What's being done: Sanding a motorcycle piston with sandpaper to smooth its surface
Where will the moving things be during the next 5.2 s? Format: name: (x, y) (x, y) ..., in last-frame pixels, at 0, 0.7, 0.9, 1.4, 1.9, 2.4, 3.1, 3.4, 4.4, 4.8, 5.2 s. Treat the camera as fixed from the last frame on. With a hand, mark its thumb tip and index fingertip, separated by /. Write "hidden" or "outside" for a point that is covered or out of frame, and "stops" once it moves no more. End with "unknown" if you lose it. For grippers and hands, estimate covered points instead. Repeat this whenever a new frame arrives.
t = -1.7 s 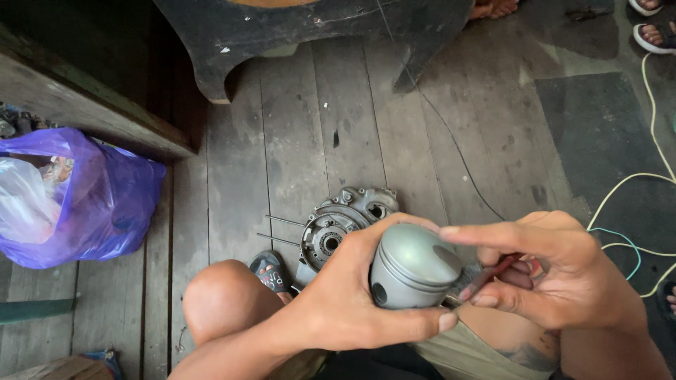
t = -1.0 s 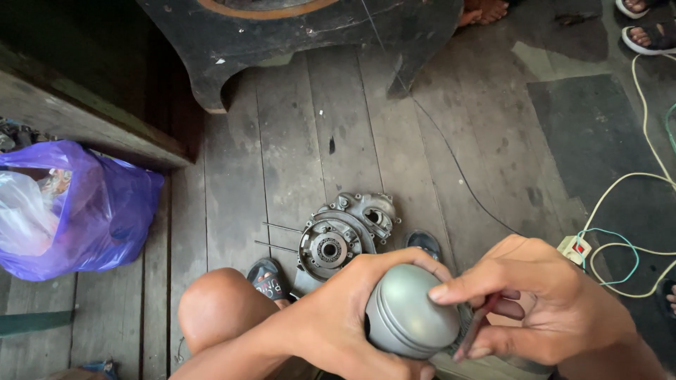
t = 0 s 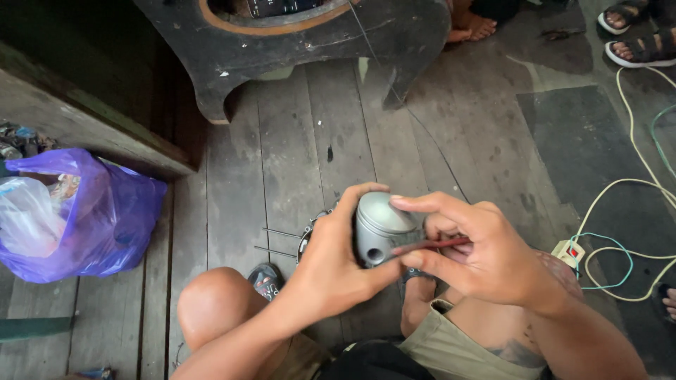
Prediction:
silver metal piston: (384, 231) (386, 254) (388, 241) (388, 227) (386, 240) (385, 226) (398, 247) (384, 251) (379, 244) (378, 245) (396, 248)
small red-handled wire brush: (431, 244) (451, 261) (440, 248) (449, 244) (457, 252) (451, 258) (448, 271) (443, 259) (429, 266) (437, 256) (460, 256)
left hand: (408, 260)/(391, 197) (411, 287)/(412, 206) (409, 270)/(381, 187) (417, 257)/(391, 191) (366, 237)/(408, 205) (387, 255)/(395, 182) (400, 271)/(421, 220) (375, 237)/(417, 223) (375, 214)/(408, 228) (380, 225)/(407, 220) (412, 281)/(409, 211)
right hand: (406, 260)/(394, 207) (431, 286)/(411, 231) (414, 267)/(397, 213) (422, 255)/(414, 196) (434, 271)/(434, 237) (430, 275)/(438, 244) (428, 290)/(433, 228) (438, 275)/(438, 250) (421, 276)/(410, 260) (426, 268)/(414, 251) (447, 264)/(432, 246)

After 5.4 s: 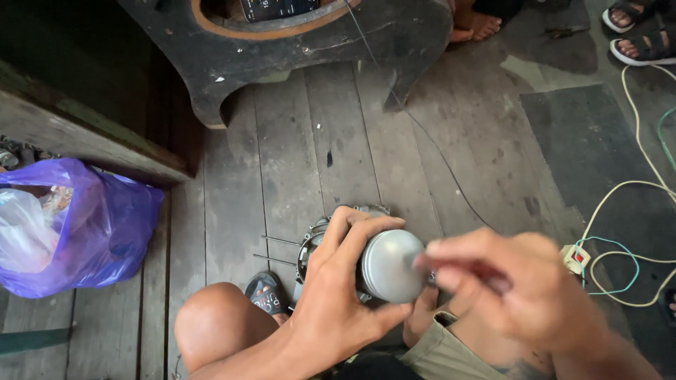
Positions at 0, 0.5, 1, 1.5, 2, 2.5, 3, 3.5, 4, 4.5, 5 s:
silver metal piston: (391, 267) (393, 270) (395, 272) (395, 271) (396, 272) (390, 264) (398, 278) (401, 282) (401, 279) (400, 277) (395, 274)
small red-handled wire brush: (461, 267) (435, 313) (457, 265) (436, 299) (451, 265) (454, 269) (455, 268) (442, 287) (456, 258) (436, 299) (455, 251)
left hand: (409, 302)/(400, 228) (414, 296)/(400, 236) (407, 299)/(403, 238) (412, 294)/(405, 237) (410, 303)/(400, 235) (419, 303)/(375, 209) (419, 314)/(402, 237) (418, 322)/(414, 238) (413, 311)/(412, 233) (416, 311)/(409, 231) (423, 298)/(403, 227)
right hand: (438, 283)/(429, 260) (425, 315)/(417, 288) (435, 283)/(434, 265) (426, 298)/(427, 289) (437, 281)/(429, 262) (443, 281)/(438, 263) (446, 280)/(437, 258) (439, 291)/(434, 273) (439, 268)/(440, 251) (427, 300)/(433, 286) (442, 257)/(442, 240)

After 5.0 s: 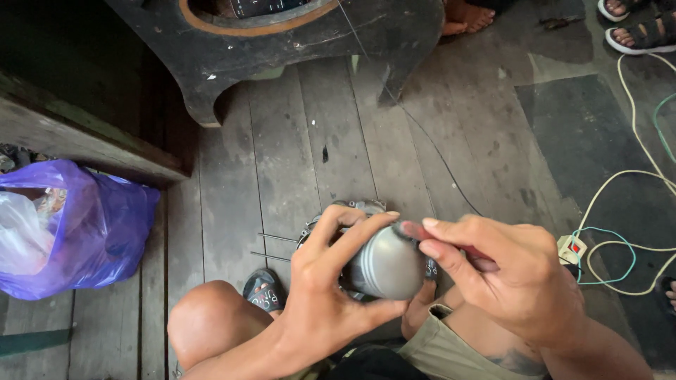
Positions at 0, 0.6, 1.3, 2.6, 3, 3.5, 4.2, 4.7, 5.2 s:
silver metal piston: (384, 264) (363, 270) (383, 268) (383, 268) (385, 269) (381, 266) (365, 259) (381, 264) (367, 257)
small red-handled wire brush: (444, 241) (449, 276) (432, 272) (450, 246) (449, 243) (442, 239) (449, 241) (427, 273) (452, 259)
left hand: (412, 287)/(391, 217) (410, 298)/(373, 216) (413, 301)/(395, 225) (426, 305)/(400, 222) (421, 303)/(400, 223) (421, 302)/(397, 223) (414, 297)/(384, 215) (415, 295)/(397, 221) (415, 284)/(380, 212)
right hand: (431, 247)/(431, 229) (433, 276)/(440, 257) (419, 278)/(417, 259) (434, 257)/(432, 235) (429, 254)/(430, 233) (424, 249)/(424, 228) (429, 250)/(428, 229) (416, 280)/(411, 261) (429, 266)/(428, 243)

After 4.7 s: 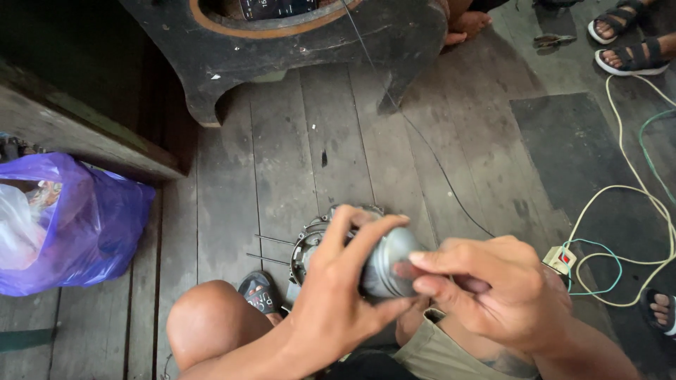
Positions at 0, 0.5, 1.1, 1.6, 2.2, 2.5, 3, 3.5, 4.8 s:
silver metal piston: (388, 264) (377, 256) (394, 275) (373, 257) (393, 273) (385, 272) (397, 273) (400, 277) (393, 274)
small red-handled wire brush: (433, 273) (457, 260) (442, 243) (453, 261) (459, 252) (452, 250) (455, 259) stops
left hand: (420, 295)/(404, 222) (423, 283)/(391, 212) (428, 307)/(409, 229) (415, 284)/(388, 213) (425, 308)/(409, 228) (428, 304)/(402, 226) (433, 304)/(410, 228) (442, 310)/(418, 231) (439, 307)/(410, 231)
right hand: (423, 280)/(418, 262) (435, 267)/(435, 244) (426, 251)/(427, 233) (430, 265)/(432, 244) (442, 259)/(439, 237) (435, 261)/(434, 240) (435, 268)/(432, 246) stops

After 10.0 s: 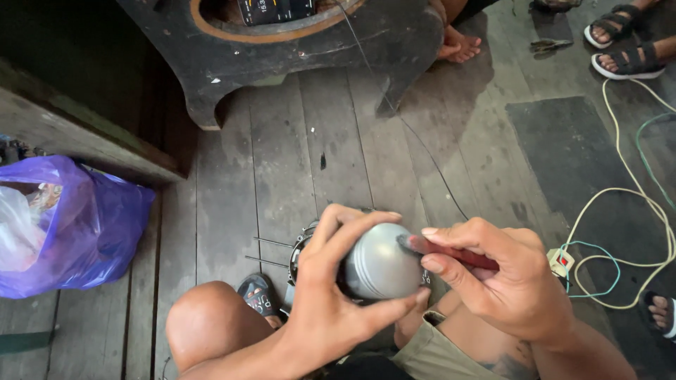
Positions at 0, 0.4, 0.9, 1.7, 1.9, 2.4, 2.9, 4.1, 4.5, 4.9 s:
silver metal piston: (381, 262) (391, 271) (379, 258) (384, 264) (377, 261) (378, 259) (378, 257) (375, 251) (377, 259) (387, 270)
small red-handled wire brush: (450, 252) (450, 259) (446, 256) (447, 250) (443, 276) (442, 257) (432, 274) (431, 264) (437, 274) (436, 293)
left hand: (430, 297)/(402, 223) (434, 304)/(407, 230) (427, 289)/(399, 219) (426, 293)/(400, 223) (417, 289)/(396, 220) (422, 289)/(396, 219) (414, 286)/(395, 217) (414, 276)/(394, 213) (412, 287)/(397, 220) (423, 299)/(405, 233)
right hand: (430, 264)/(431, 241) (431, 269)/(430, 248) (429, 264)/(420, 241) (429, 261)/(426, 238) (425, 281)/(419, 255) (422, 266)/(419, 245) (418, 277)/(414, 253) (411, 273)/(410, 250) (415, 280)/(413, 258) (414, 291)/(412, 271)

